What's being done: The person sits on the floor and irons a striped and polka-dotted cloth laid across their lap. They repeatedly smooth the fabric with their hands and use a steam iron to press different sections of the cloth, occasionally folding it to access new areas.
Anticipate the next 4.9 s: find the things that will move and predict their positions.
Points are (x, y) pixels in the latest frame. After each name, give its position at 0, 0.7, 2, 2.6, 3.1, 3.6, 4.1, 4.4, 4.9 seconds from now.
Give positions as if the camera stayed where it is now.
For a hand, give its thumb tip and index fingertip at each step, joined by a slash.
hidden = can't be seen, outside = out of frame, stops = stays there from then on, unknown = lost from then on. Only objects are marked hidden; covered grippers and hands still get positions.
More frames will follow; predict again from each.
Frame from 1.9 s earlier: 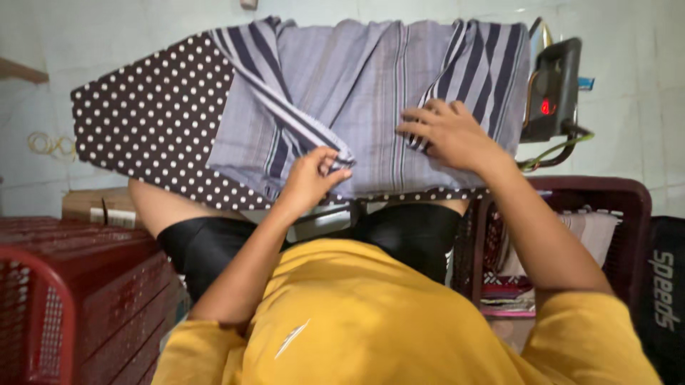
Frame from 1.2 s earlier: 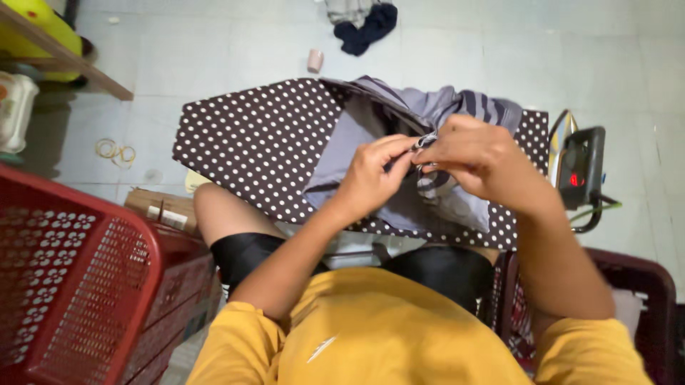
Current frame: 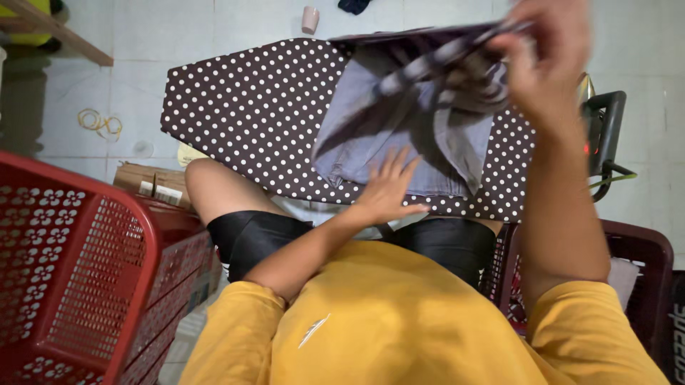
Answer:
lavender cloth with navy stripes: (417, 112) (417, 125) (447, 62) (363, 122) (339, 127) (331, 124) (365, 113) (355, 110) (379, 114)
left hand: (419, 205)/(421, 156) (270, 171)/(282, 163) (263, 3)/(256, 12) (251, 166)/(236, 173) (369, 184)/(373, 178) (258, 228)/(265, 215) (372, 211)/(358, 196) (337, 203)/(334, 195) (283, 189)/(281, 172)
right hand: (513, 31)/(524, 27) (589, 211)/(597, 212) (594, 144)/(593, 142) (443, 220)/(440, 215) (433, 187)/(433, 177) (466, 75)/(460, 70) (398, 197)/(391, 176) (443, 127)/(434, 122) (543, 138)/(554, 134)

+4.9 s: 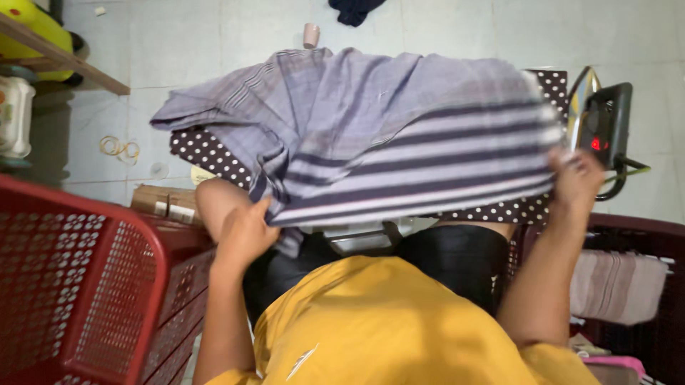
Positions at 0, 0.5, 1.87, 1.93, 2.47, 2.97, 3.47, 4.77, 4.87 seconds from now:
lavender cloth with navy stripes: (369, 139) (365, 146) (356, 145) (356, 144) (393, 60) (413, 128) (389, 124) (399, 127) (403, 130)
left hand: (273, 220)/(271, 203) (280, 237)/(277, 215) (286, 247)/(279, 216) (251, 219)/(255, 188) (134, 90)/(152, 86) (236, 157)/(234, 152) (229, 160)/(237, 168) (333, 188)/(341, 185) (312, 160)/(322, 158)
right hand: (550, 155)/(563, 150) (499, 187)/(525, 182) (515, 175)/(525, 178) (516, 172)/(523, 173) unknown

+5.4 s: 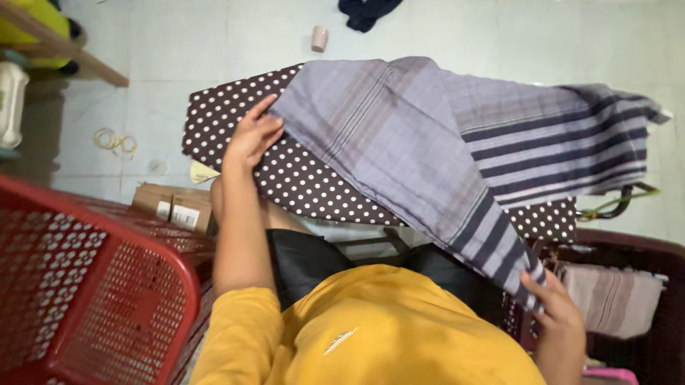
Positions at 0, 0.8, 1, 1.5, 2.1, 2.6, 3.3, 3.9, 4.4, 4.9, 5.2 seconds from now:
lavender cloth with navy stripes: (449, 155) (355, 68) (377, 103) (398, 166) (420, 117) (406, 135) (392, 133) (390, 135) (387, 133) (387, 128) (388, 126)
black and yellow electric iron: (619, 145) (619, 145) (619, 145) (619, 145) (619, 145) (619, 145) (622, 132) (531, 187) (515, 194) (549, 173) (373, 170)
left hand: (278, 121)/(270, 96) (187, 128)/(179, 110) (238, 169)/(238, 149) (285, 171)/(285, 167) (262, 125)/(263, 121) (259, 191)/(258, 183) (264, 188)/(262, 192) (255, 186)/(258, 182) (249, 188)/(256, 183) stops
right hand: (522, 277)/(517, 261) (489, 53)/(485, 48) (538, 95)/(535, 94) (533, 146)/(533, 143) (569, 148)/(568, 145) (542, 202)/(548, 212) (630, 120)/(656, 118) (487, 191)/(513, 176) (492, 197)/(519, 180) (535, 170)/(566, 162) (342, 178)/(365, 166)

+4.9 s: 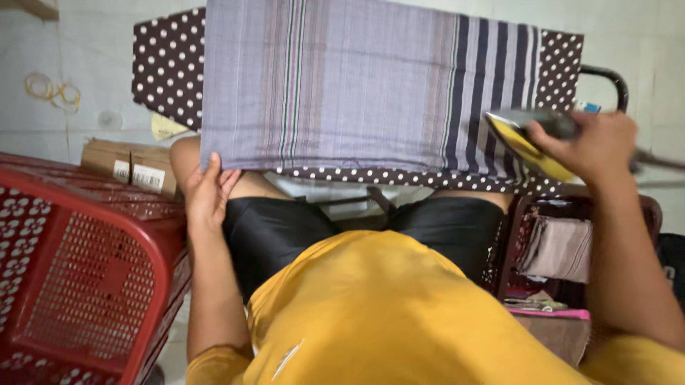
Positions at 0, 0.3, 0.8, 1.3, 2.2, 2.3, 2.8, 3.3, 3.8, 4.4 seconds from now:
lavender cloth with navy stripes: (369, 88) (371, 84) (374, 84) (366, 80) (364, 77) (374, 87) (380, 102) (372, 94) (367, 92) (364, 94)
black and yellow electric iron: (551, 139) (348, 142) (450, 158) (437, 119) (262, 120) (225, 93) (248, 4) (243, 7) (319, 74) (400, 114)
left hand: (214, 156)/(223, 152) (214, 159)/(224, 156) (212, 156)/(223, 152) (207, 150)/(218, 153) (219, 151)/(221, 157) (222, 151)/(230, 158) (217, 160)/(230, 165) (211, 161)/(222, 166) (205, 159)/(215, 164) (252, 101)/(234, 73)
right hand: (528, 136)/(560, 127) (320, 145)/(346, 131) (434, 153)/(456, 141) (462, 97)/(498, 93) (317, 126)/(341, 112) (275, 103)/(300, 89) (243, 3)/outside (233, 9)/(261, 2) (306, 93)/(319, 80) (361, 116)/(386, 110)

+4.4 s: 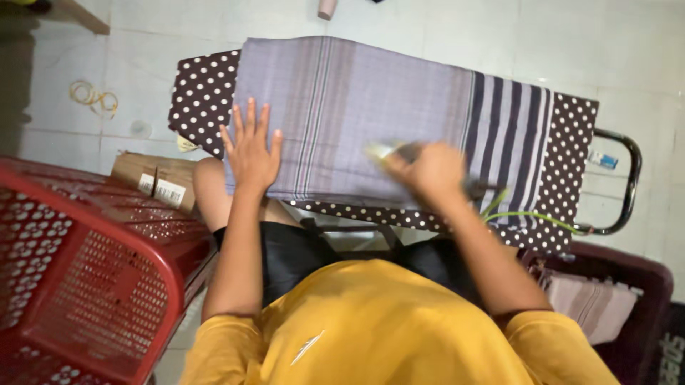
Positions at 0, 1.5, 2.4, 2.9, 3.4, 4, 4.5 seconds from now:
lavender cloth with navy stripes: (385, 128) (385, 128) (401, 155) (397, 169) (397, 169) (397, 160) (393, 153)
black and yellow electric iron: (423, 171) (615, 154) (632, 167) (632, 167) (632, 167) (561, 153) (538, 189)
left hand: (278, 134)/(265, 106) (271, 134)/(258, 110) (254, 199)/(246, 197) (266, 198)/(238, 173) (300, 152)/(286, 126) (264, 118)/(245, 122) (262, 114)/(257, 115)
right hand: (382, 160)/(407, 155) (628, 125)/(653, 141) (538, 256)/(546, 241) (541, 224)/(560, 227) (603, 149)/(653, 133) (533, 145)/(556, 142) (520, 162)/(540, 174)

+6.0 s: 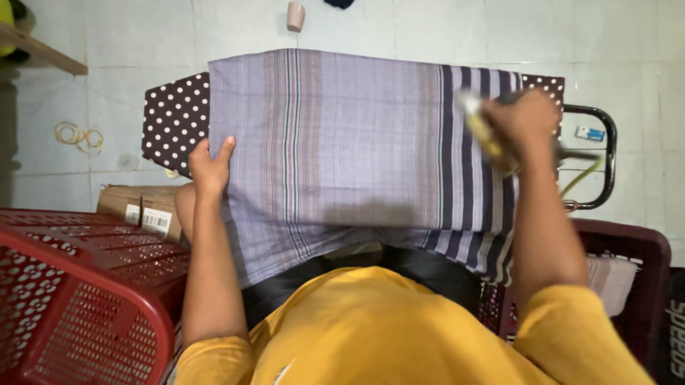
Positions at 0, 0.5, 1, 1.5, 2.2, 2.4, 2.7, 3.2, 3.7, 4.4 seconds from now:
lavender cloth with navy stripes: (364, 155) (358, 154) (361, 137) (359, 137) (370, 138) (359, 134) (364, 147) (364, 147) (364, 147) (370, 150)
black and yellow electric iron: (501, 130) (455, 106) (343, 153) (294, 154) (267, 129) (302, 51) (324, 138) (548, 148) (580, 127) (596, 137)
left hand: (231, 139)/(225, 143) (224, 142)/(217, 155) (216, 155)/(208, 156) (200, 176)/(212, 192) (207, 181)/(216, 192) (204, 171)/(211, 183) (226, 123)/(214, 103) (237, 124)/(228, 105) (238, 138)/(211, 115) (220, 185)/(221, 184)
right hand: (484, 109)/(505, 116) (432, 81)/(466, 83) (304, 167)/(323, 145) (265, 168)/(282, 150) (227, 138)/(246, 124) (266, 31)/(295, 27) (292, 130)/(317, 124) (538, 118)/(567, 127) (584, 96)/(610, 107) (516, 188)/(525, 189)

